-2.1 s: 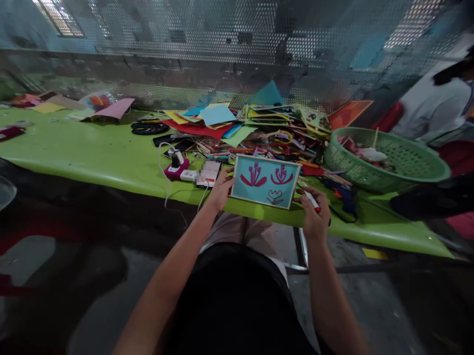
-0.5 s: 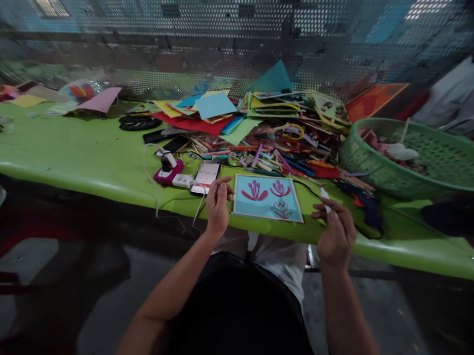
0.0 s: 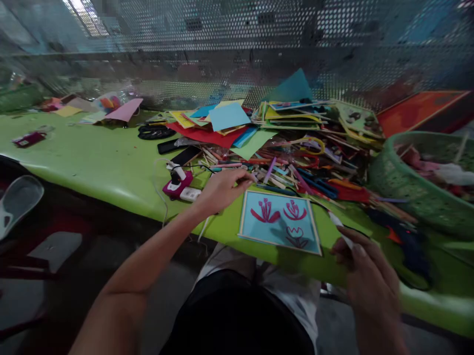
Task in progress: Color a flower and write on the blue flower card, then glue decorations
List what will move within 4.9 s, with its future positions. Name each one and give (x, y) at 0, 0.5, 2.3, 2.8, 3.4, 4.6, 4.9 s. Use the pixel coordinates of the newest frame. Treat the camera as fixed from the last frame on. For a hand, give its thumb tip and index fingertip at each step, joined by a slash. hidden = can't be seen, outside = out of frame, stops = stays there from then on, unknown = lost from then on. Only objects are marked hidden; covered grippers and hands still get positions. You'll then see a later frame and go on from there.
white marker with red end: (341, 230) hidden (301, 194) (294, 180) (263, 175) stops
purple marker: (270, 171) (270, 171) (270, 171) (270, 171) hidden (333, 183) (330, 200)
left hand: (252, 183)/(253, 183) (255, 177)/(256, 179) (287, 194)/(297, 199) (274, 174)/(278, 177) (245, 167)/(245, 169) (276, 180)/(266, 185) (271, 240)/(266, 238)

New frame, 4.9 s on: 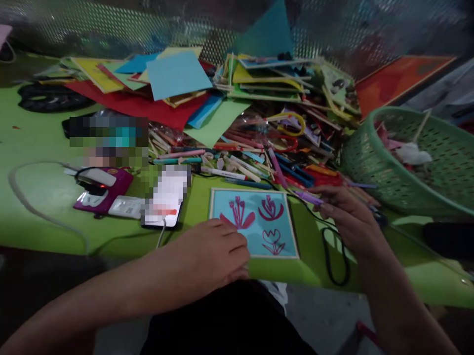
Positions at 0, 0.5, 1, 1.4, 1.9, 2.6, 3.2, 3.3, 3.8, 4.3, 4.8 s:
purple marker: (310, 198) (309, 232) stops
right hand: (320, 205)/(311, 193) (305, 238)/(299, 228) stops

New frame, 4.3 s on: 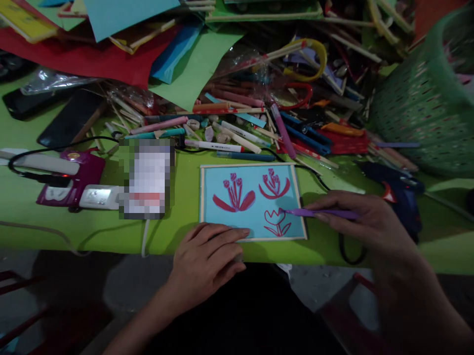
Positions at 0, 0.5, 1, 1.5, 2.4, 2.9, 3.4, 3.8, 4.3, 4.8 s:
right hand: (316, 219)/(310, 211) (315, 218)/(308, 209) (314, 220)/(306, 213) (313, 220)/(304, 213) (317, 218)/(311, 212) (316, 223)/(307, 217) (314, 222)/(309, 214) (317, 219)/(312, 213) (314, 225)/(303, 219) (315, 221)/(303, 217)

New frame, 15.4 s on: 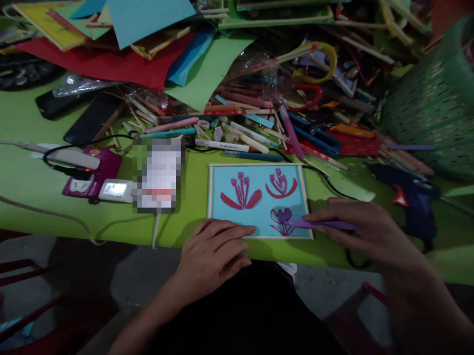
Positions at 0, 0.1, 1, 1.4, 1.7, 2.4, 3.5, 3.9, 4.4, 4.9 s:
purple marker: (321, 225) (323, 225) (316, 222) (316, 221) (317, 220) (318, 223) (317, 223) (317, 222) (315, 219) (314, 218)
right hand: (317, 227)/(305, 222) (319, 226)/(306, 221) (313, 224)/(300, 217) (313, 222)/(299, 216) (312, 222)/(299, 216) (315, 225)/(303, 219) (312, 224)/(300, 218) (311, 223)/(297, 217) (309, 222)/(296, 213) (307, 221)/(294, 212)

